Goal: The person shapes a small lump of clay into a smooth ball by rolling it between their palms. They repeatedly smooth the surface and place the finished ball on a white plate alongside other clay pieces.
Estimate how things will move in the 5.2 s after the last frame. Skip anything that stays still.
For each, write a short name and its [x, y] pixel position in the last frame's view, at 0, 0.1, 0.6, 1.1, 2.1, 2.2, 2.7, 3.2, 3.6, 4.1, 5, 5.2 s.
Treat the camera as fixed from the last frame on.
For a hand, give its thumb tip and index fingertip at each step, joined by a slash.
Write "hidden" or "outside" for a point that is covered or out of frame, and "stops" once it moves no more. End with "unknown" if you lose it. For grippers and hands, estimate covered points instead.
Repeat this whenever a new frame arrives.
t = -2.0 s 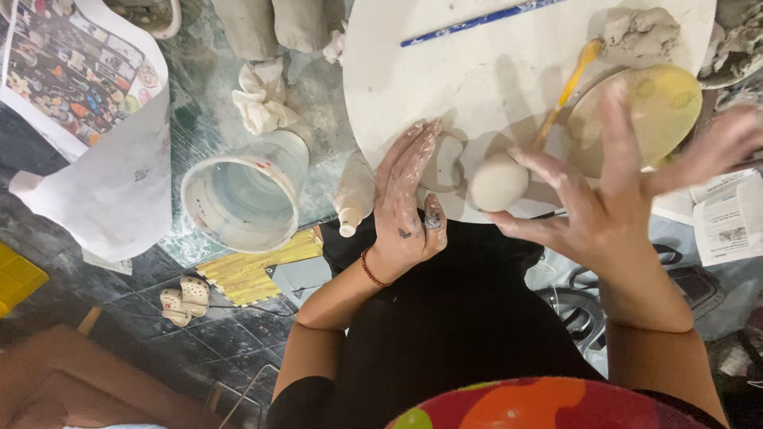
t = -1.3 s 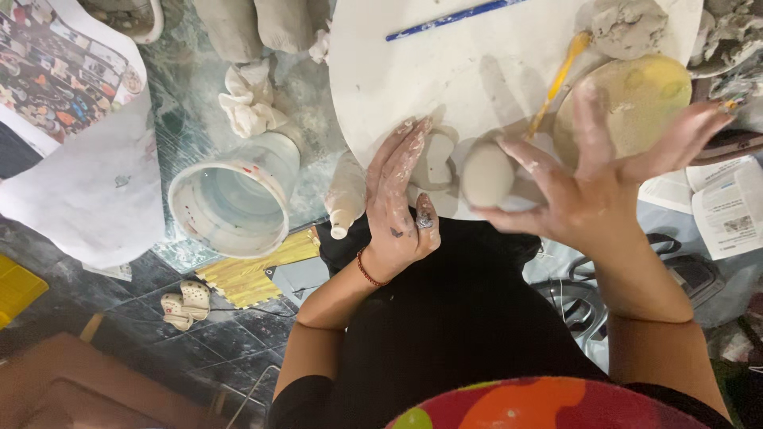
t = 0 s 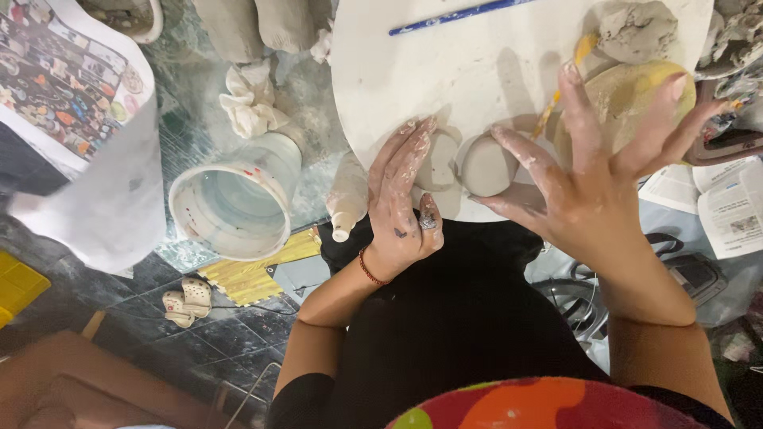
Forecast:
smooth oval lump of gray clay: [486, 166] [489, 169] [485, 162] [485, 162] [487, 172] [493, 186] [519, 269] [517, 318] [506, 335] [508, 335] [510, 334] [532, 344]
left hand: [422, 185]/[421, 140] [421, 186]/[421, 139] [421, 185]/[423, 137] [420, 189]/[422, 141] [447, 201]/[442, 156] [445, 202]/[437, 157] [416, 278]/[482, 185] [450, 250]/[549, 184] [462, 320]/[567, 251] [467, 315]/[530, 234] [449, 284]/[558, 217] [472, 308]/[581, 260]
right hand: [486, 204]/[504, 131] [487, 206]/[505, 134] [478, 210]/[521, 114] [498, 228]/[523, 134] [498, 216]/[507, 144] [497, 221]/[517, 154] [566, 270]/[497, 259] [521, 328]/[550, 291] [507, 370]/[548, 346] [490, 389]/[474, 307] [479, 354]/[518, 349] [510, 384]/[559, 338]

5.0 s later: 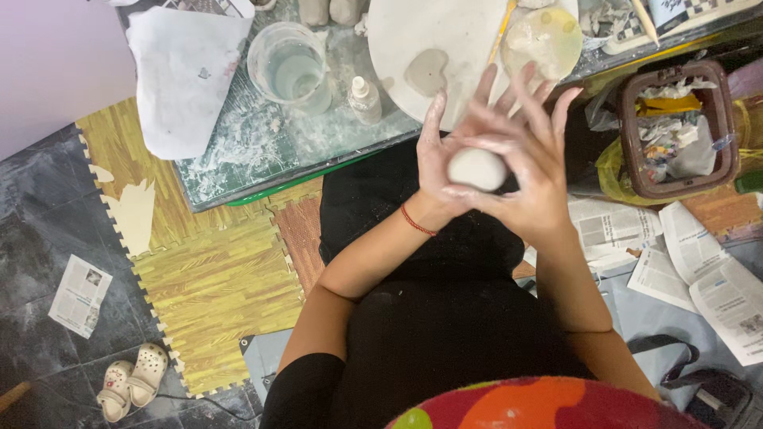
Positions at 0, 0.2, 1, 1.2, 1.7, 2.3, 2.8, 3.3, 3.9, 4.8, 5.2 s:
smooth oval lump of gray clay: [477, 169] [492, 158] [455, 165] [483, 142] [426, 115] hidden hidden hidden [431, 133] [462, 163] [462, 166]
left hand: [433, 94]/[500, 55] [447, 107]/[514, 66] [430, 112]/[461, 29] [432, 124]/[476, 14] [345, 71]/outside [332, 43]/outside [350, 33]/outside [342, 39]/outside [370, 60]/outside [409, 73]/[509, 47] [414, 79]/[513, 54]
right hand: [452, 179]/[480, 136] [476, 184]/[508, 125] [483, 192]/[489, 72] [548, 119]/outside [487, 62]/outside [391, 148]/outside [358, 102]/outside [338, 36]/outside [438, 177]/[420, 88] [440, 196]/[459, 122] [444, 197]/[463, 131]

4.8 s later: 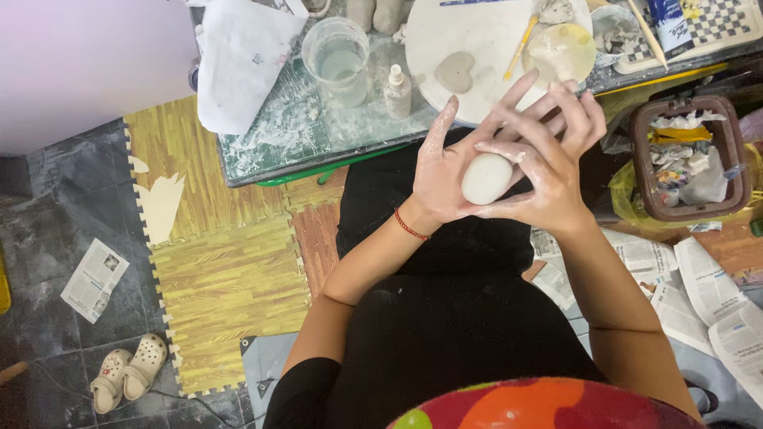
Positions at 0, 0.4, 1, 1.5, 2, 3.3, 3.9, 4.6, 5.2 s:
smooth oval lump of gray clay: [486, 179] [487, 181] [490, 179] [491, 183] [484, 176] [505, 182] [503, 179] [513, 182] [523, 198]
left hand: [447, 94]/[535, 79] [451, 99]/[538, 85] [456, 102]/[540, 88] [466, 116]/[540, 95] [455, 138]/[503, 84] [516, 194]/[527, 156] [495, 177]/[509, 167] [509, 193]/[516, 170] [510, 213]/[517, 195]
right hand: [464, 210]/[486, 143] [468, 209]/[489, 150] [468, 201]/[493, 149] [479, 209]/[500, 155] [473, 207]/[495, 150] [496, 212]/[510, 154] [488, 196]/[505, 151] [484, 202]/[505, 149] [484, 211]/[501, 171]

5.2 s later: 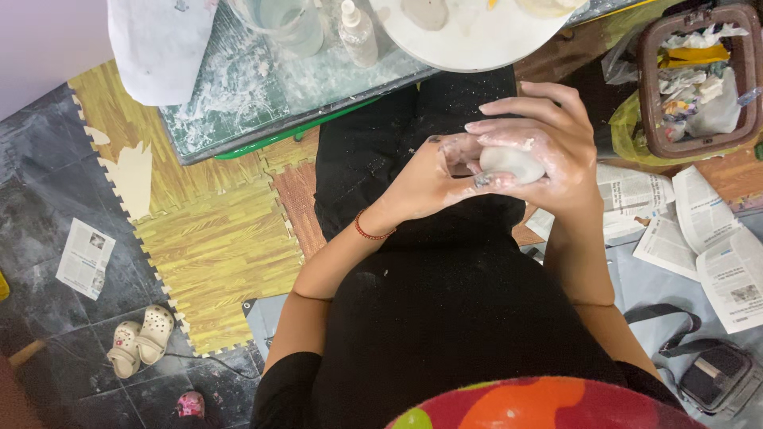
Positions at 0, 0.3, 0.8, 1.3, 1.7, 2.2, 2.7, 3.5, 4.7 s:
smooth oval lump of gray clay: [511, 163] [512, 167] [500, 168] [504, 167] [500, 166] [493, 160] [498, 157] [480, 65] outside
left hand: [496, 179]/[505, 156] [501, 188]/[510, 158] [502, 186]/[507, 159] [499, 201]/[507, 162] [499, 191]/[504, 162] [496, 188]/[503, 158] [495, 181]/[503, 151] [480, 124]/[480, 74] [367, 65]/[385, 11]
right hand: [465, 183]/[485, 136] [473, 190]/[489, 139] [465, 185]/[478, 142] [461, 184]/[481, 137] [464, 183]/[480, 135] [470, 182]/[489, 134] [475, 175]/[493, 129] [484, 150]/[478, 79] [450, 90]/[466, 52]

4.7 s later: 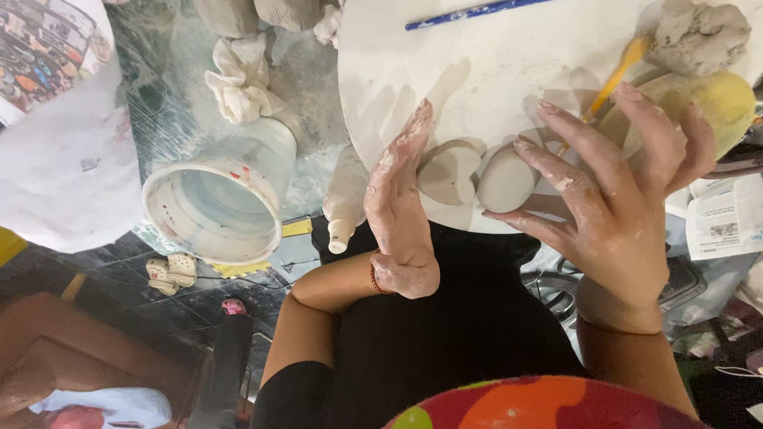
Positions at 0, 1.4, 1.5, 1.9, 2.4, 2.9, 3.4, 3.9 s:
smooth oval lump of gray clay: [507, 179] [503, 172] [501, 173] [501, 173] [501, 173] [523, 309] hidden hidden
left hand: [376, 265]/[389, 160] [375, 259]/[399, 155] [373, 260]/[395, 155] [375, 265]/[388, 163] [381, 262]/[387, 165] [386, 328]/[363, 231] [520, 347]/[592, 276] [507, 313]/[577, 272]
right hand: [495, 223]/[520, 152] [507, 267]/[491, 201] [514, 266]/[490, 197] [522, 257]/[491, 181] [496, 227]/[510, 147] [503, 316]/[512, 234] [516, 361]/[544, 292] [552, 391]/[655, 364]

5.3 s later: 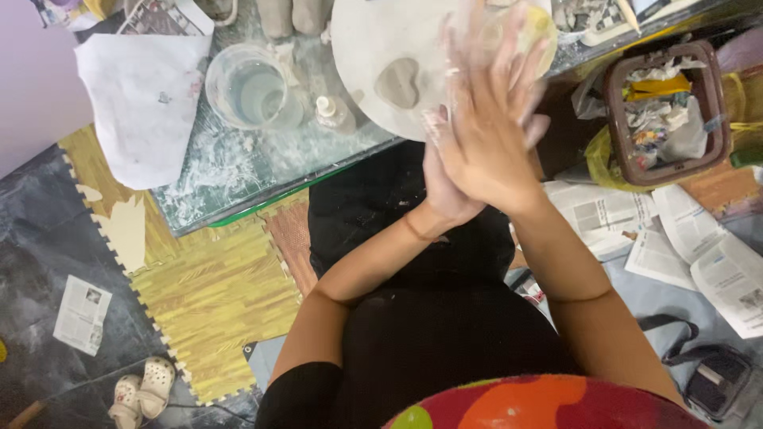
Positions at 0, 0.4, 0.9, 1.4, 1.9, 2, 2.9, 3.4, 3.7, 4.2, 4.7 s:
smooth oval lump of gray clay: hidden [478, 179] [476, 174] [471, 168] [464, 176] [477, 175] [486, 185] [481, 176] [457, 163] [457, 178] [466, 182]
left hand: [436, 113]/[486, 76] [441, 104]/[518, 103] [434, 98]/[503, 58] [427, 116]/[488, 73] [433, 146]/[457, 83] [444, 159]/[472, 93] [443, 183]/[484, 103] [443, 144]/[482, 86] [392, 121]/[452, 61] [408, 106]/[491, 71] [416, 111]/[497, 86]
right hand: [442, 106]/[471, 28] [500, 191]/[474, 129] [461, 195]/[487, 155] [512, 174]/[527, 105] [501, 154]/[498, 59] [518, 145]/[514, 42] [537, 146]/[525, 57] [563, 101]/[549, 24] [484, 178]/[497, 78] [464, 199]/[464, 152] [454, 201]/[463, 153]

